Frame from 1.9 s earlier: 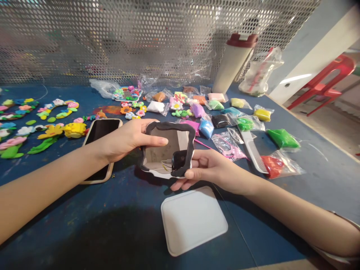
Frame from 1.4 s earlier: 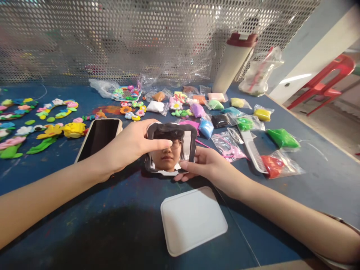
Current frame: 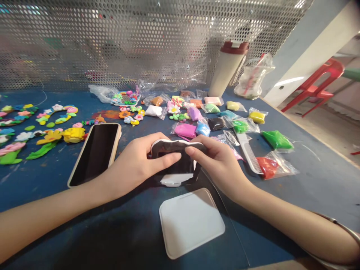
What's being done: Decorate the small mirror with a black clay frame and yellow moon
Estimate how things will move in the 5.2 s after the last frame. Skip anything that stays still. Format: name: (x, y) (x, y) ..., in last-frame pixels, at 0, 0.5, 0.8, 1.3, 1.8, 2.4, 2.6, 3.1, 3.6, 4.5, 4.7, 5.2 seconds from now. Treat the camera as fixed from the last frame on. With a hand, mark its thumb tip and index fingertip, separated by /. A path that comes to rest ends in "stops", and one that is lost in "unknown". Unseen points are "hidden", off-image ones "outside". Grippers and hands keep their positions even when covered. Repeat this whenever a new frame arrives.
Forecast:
left hand: (182, 153)/(170, 157) (177, 146)/(162, 158) (177, 145)/(167, 157) (176, 153)/(163, 153) (175, 151)/(165, 150) (174, 150)/(170, 144) (174, 150)/(170, 144) (176, 150)/(173, 143) (176, 146)/(172, 141) (176, 150)/(167, 149) (176, 150)/(166, 148) (174, 147)/(166, 146)
right hand: (185, 148)/(186, 155) (189, 148)/(181, 152) (188, 147)/(181, 156) (190, 142)/(189, 158) (187, 153)/(179, 148) (190, 149)/(181, 148) (191, 147)/(182, 146) (198, 144)/(185, 154) (195, 153)/(179, 148) (194, 142)/(196, 156) (191, 145)/(188, 154) (188, 153)/(178, 147)

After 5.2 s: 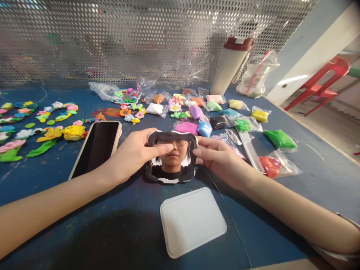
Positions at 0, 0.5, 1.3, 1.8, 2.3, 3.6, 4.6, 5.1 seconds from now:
left hand: (176, 145)/(168, 144) (175, 145)/(171, 143) (174, 145)/(169, 143) (175, 142)/(165, 147) (174, 144)/(171, 142) (175, 144)/(170, 142) (176, 143)/(175, 138) (175, 142)/(174, 138)
right hand: (190, 152)/(180, 146) (192, 147)/(182, 145) (187, 153)/(177, 142) (194, 147)/(180, 138) (193, 142)/(181, 142) (187, 160)/(183, 149) (196, 141)/(183, 143) (191, 148)/(180, 144)

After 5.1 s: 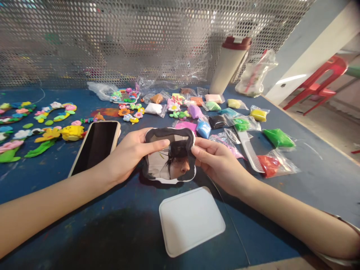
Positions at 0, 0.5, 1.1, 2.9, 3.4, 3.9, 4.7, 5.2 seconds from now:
small mirror with black clay frame: (169, 155) (169, 152) (171, 159) (170, 156) (167, 150) (167, 148) (171, 158) (173, 157)
left hand: (173, 142)/(173, 138) (172, 140)/(172, 135) (174, 146)/(168, 146) (174, 144)/(170, 140) (169, 139)/(168, 131) (168, 137)/(166, 131) (172, 146)/(165, 147) (169, 136)/(165, 150)
right hand: (189, 148)/(179, 143) (188, 154)/(180, 142) (193, 140)/(186, 151) (185, 160)/(179, 148) (185, 160)/(182, 161) (181, 167)/(177, 158) (181, 154)/(193, 162) (183, 154)/(196, 162)

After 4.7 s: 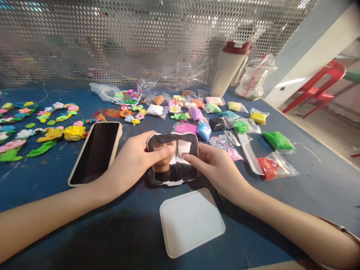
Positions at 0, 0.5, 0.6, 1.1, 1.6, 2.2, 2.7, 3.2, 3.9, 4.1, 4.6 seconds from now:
small mirror with black clay frame: (173, 159) (175, 158) (174, 160) (175, 158) (174, 160) (173, 168) (169, 165) (168, 167) (167, 171) stops
left hand: (174, 147)/(167, 148) (171, 138)/(166, 151) (169, 138)/(166, 151) (161, 132)/(167, 131) (173, 144)/(173, 127) (175, 150)/(179, 138) (170, 148)/(172, 124) (173, 148)/(172, 143) (173, 142)/(173, 148) (173, 141)/(172, 148) (173, 135)/(181, 143)
right hand: (183, 156)/(194, 164) (184, 156)/(197, 164) (184, 156)/(201, 165) (185, 155)/(198, 165) (184, 159)/(185, 161) (182, 159)/(181, 163) (189, 146)/(183, 165) (188, 147)/(178, 164) (185, 150)/(176, 166) (187, 147)/(178, 171) (188, 146)/(182, 167)

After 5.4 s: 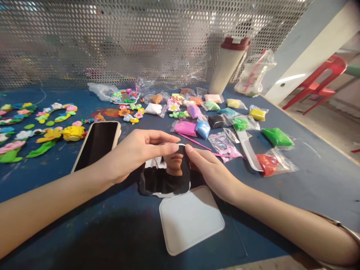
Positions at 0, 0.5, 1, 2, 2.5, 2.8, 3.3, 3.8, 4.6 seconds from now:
small mirror with black clay frame: (165, 170) (163, 171) (174, 145) (170, 142) (171, 140) (169, 137) (170, 138) (168, 139) (167, 141)
left hand: (180, 149)/(182, 146) (185, 149)/(183, 150) (174, 147)/(175, 136) (168, 139)/(169, 130) (167, 139)/(169, 131) (166, 137)/(167, 130) (167, 137)/(168, 129) (166, 139)/(166, 128) (168, 138)/(169, 129)
right hand: (183, 144)/(175, 163) (187, 141)/(178, 166) (201, 126)/(185, 137) (189, 150)/(175, 136) (192, 146)/(181, 137) (191, 150)/(177, 135) (189, 149)/(181, 137) stops

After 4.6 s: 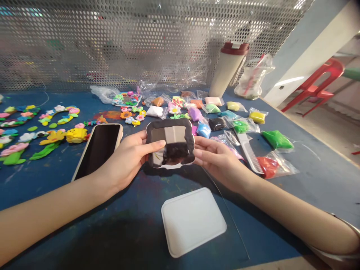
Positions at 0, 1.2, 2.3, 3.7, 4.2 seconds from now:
small mirror with black clay frame: (170, 143) (162, 154) (165, 153) stops
white rectangular plastic lid: (194, 222) (194, 222) (191, 214) (176, 194) (176, 193)
bag of bright yellow clay: (258, 116) (258, 116) (258, 116) (258, 116) (261, 109)
left hand: (170, 141)/(171, 131) (157, 130)/(152, 144) (115, 146)/(107, 124) (177, 227)/(179, 168) (159, 206)/(169, 214)
right hand: (191, 151)/(181, 140) (188, 139)/(179, 135) (207, 243)/(191, 195) (259, 116)/(276, 103) (256, 111)/(259, 103)

